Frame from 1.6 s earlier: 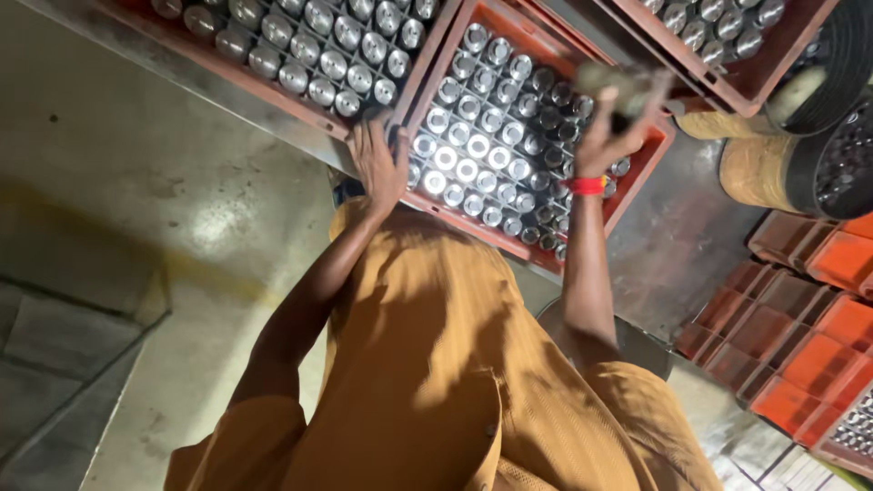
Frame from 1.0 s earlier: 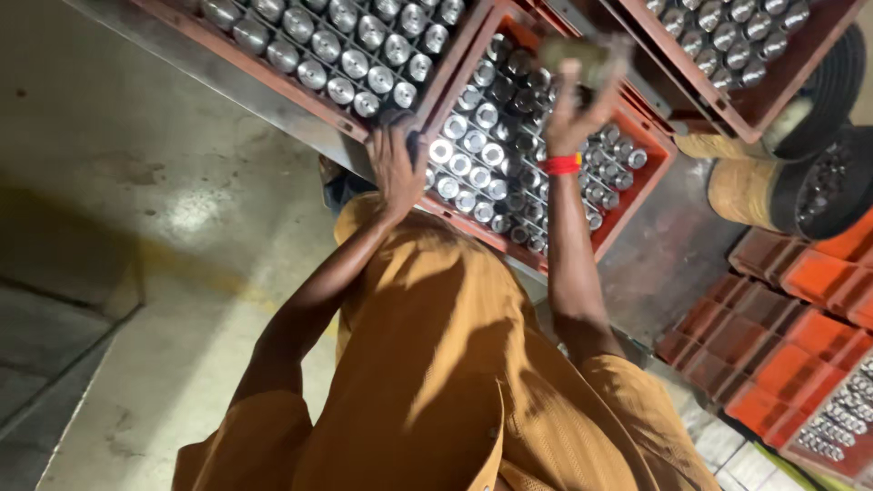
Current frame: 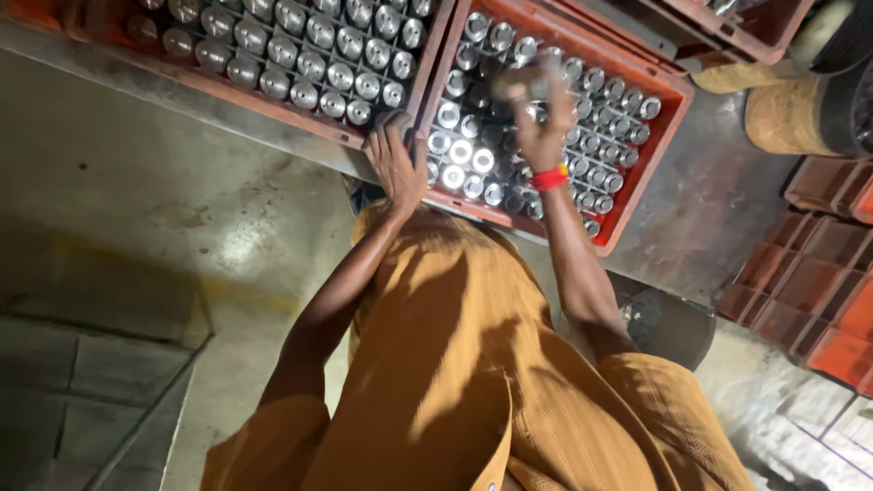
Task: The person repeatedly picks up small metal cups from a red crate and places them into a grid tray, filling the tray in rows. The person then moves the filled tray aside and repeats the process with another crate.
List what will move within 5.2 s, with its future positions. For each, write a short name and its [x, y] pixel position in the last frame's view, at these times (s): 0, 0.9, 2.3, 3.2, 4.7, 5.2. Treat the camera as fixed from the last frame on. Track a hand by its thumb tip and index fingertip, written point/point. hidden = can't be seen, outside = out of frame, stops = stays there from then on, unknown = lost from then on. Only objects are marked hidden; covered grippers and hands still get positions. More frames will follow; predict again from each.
pale cylindrical tapping tool: [527, 85] [529, 152] [516, 156] [512, 150] [535, 58] [578, 48]
left hand: [419, 132]/[405, 115] [367, 88]/[346, 75] [386, 90]/[357, 78] [403, 93]/[374, 73] [415, 88]/[391, 74] [410, 88]/[383, 73]
right hand: [511, 90]/[538, 59] [514, 161]/[547, 142] [504, 169]/[535, 150] [495, 166]/[521, 146] [544, 57]/[578, 30] [551, 38]/[578, 24]

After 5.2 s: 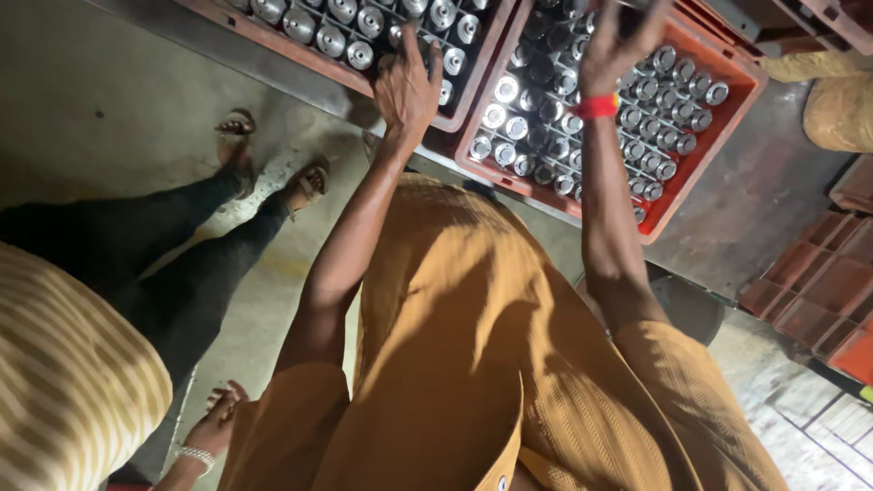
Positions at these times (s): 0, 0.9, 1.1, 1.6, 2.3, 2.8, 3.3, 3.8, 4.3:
pale cylindrical tapping tool: [621, 8] [586, 38] [579, 76] [560, 193] [641, 179] [655, 118] [667, 132] [603, 209] [579, 160]
left hand: [436, 44]/[409, 26] [430, 43]/[405, 26] [426, 41]/[401, 22] [394, 44]/[366, 21] [394, 74]/[365, 48] [374, 54]/[337, 28] [373, 52]/[331, 36] [386, 62]/[335, 39] [409, 99]/[377, 71]
right hand: outside [584, 31]/outside [560, 84]/[591, 56] [544, 202]/[571, 190] [631, 184]/[669, 174] [645, 114]/[681, 94] [656, 141]/[695, 123] [585, 218]/[614, 207] [572, 167]/[604, 152]

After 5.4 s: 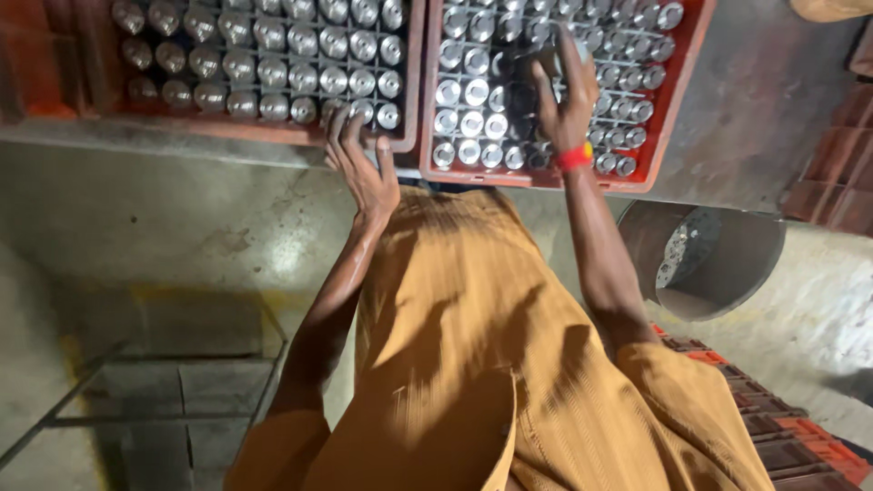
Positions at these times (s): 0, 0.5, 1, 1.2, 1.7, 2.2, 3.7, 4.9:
pale cylindrical tapping tool: [557, 61] [514, 150] [517, 160] [603, 138] outside outside stops
red crate of metal cups: [552, 79] [552, 79] [552, 79] [552, 79] [552, 79] [533, 71] [615, 130] [758, 126]
left hand: [381, 137]/[359, 113] [474, 156]/[466, 130] [519, 152]/[519, 128] [556, 158]/[552, 118] [455, 167]/[456, 154] [411, 164]/[404, 156] [436, 184]/[408, 175] [617, 117]/[586, 85]
right hand: [548, 69]/[579, 34] [520, 166]/[549, 136] [556, 152]/[560, 131] [621, 124]/[605, 120] outside [668, 35]/[665, 16] [659, 135]/[654, 140] [728, 186]/[750, 163]

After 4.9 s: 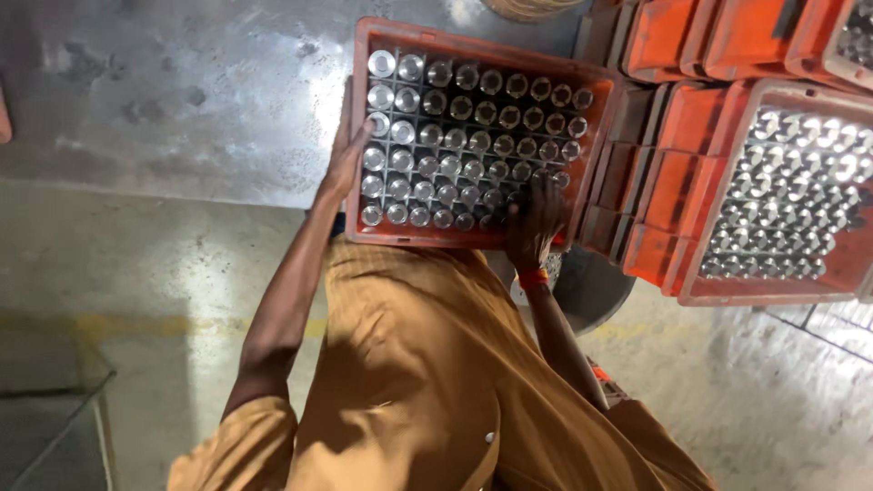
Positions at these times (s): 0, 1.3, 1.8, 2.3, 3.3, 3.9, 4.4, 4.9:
red crate of metal cups: [475, 140] [492, 160] [488, 169] [469, 153] [488, 143] [481, 151] stops
left hand: [365, 129]/[344, 94] [399, 145]/[380, 147] [391, 163]/[373, 163] [362, 146]/[352, 155] [207, 183]/[225, 183] [90, 206]/[118, 197] outside/[5, 209] outside
right hand: [514, 205]/[537, 181] [543, 223]/[549, 207] [535, 227]/[535, 213] [520, 224]/[522, 210] [498, 187]/[512, 171] [316, 193]/[322, 175] [83, 69]/[105, 43] [77, 36]/[106, 29]

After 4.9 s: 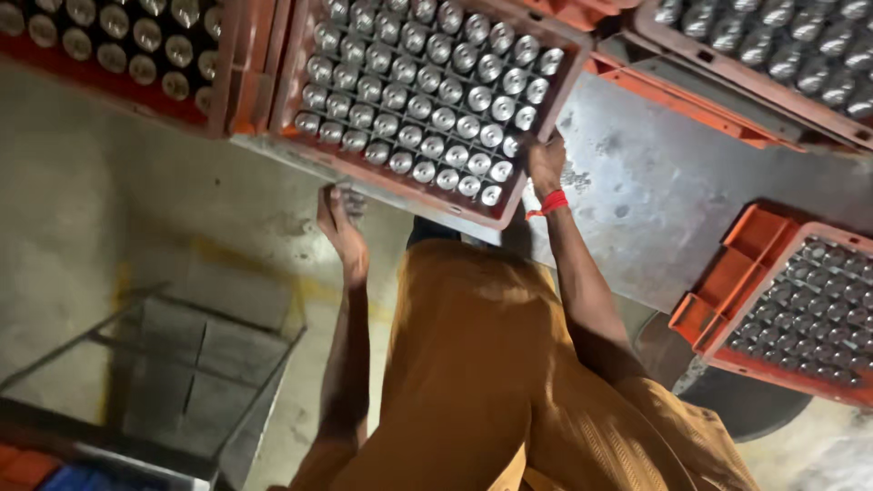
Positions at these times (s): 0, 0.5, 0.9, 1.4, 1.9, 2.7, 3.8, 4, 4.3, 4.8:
faded red crate of metal cups: [426, 98] [441, 142] [522, 220] [590, 206] [594, 196] [614, 195] stops
handful of small black caps: hidden hidden hidden hidden hidden hidden hidden outside outside [822, 168]
left hand: [334, 191]/[344, 183] [341, 93]/[296, 68] [422, 185]/[423, 171] [491, 158]/[485, 145] [496, 201]/[471, 184] [489, 188]/[461, 185] [511, 202]/[488, 186] [511, 202]/[493, 189] [515, 197]/[493, 184] [519, 195]/[515, 185]
right hand: [519, 131]/[528, 125] [520, 232]/[526, 217] [622, 251]/[623, 255] [701, 234]/[728, 236] [868, 240]/outside outside outside outside outside outside/[860, 133]

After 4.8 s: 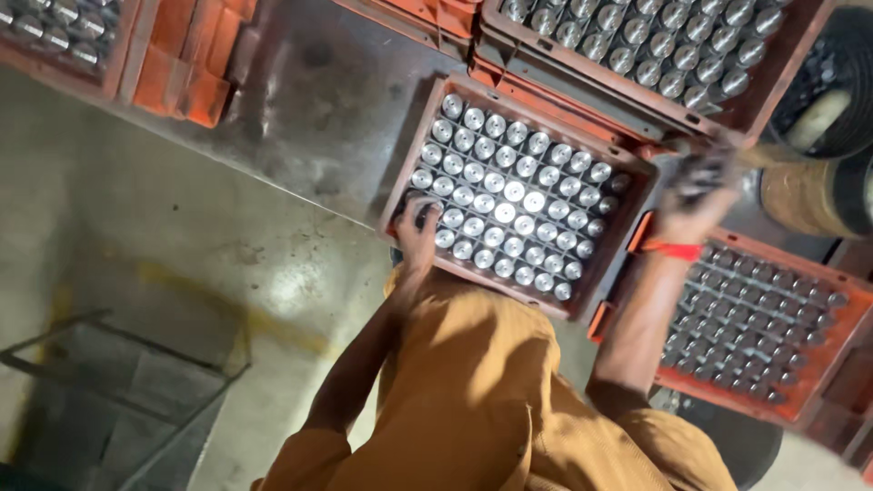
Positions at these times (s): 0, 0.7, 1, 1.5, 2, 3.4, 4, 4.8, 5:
handful of small black caps: [701, 177] [510, 214] [527, 220] [500, 216] [507, 220] [509, 210] [477, 211] [471, 208] [458, 204]
left hand: [440, 207]/[437, 199] [503, 191]/[527, 195] [515, 196]/[539, 197] [497, 195]/[515, 198] [512, 194]/[521, 200] [517, 204]/[516, 193] [477, 186]/[488, 192] [472, 184]/[482, 190] [459, 179]/[469, 184]
right hand: [738, 148]/[725, 144] [518, 196]/[525, 192] [595, 196]/[602, 182] [635, 198]/[635, 180] [616, 188]/[626, 177] [526, 217]/[529, 203] [582, 167]/[578, 156] [561, 173]/[564, 160] [571, 165]/[567, 147]

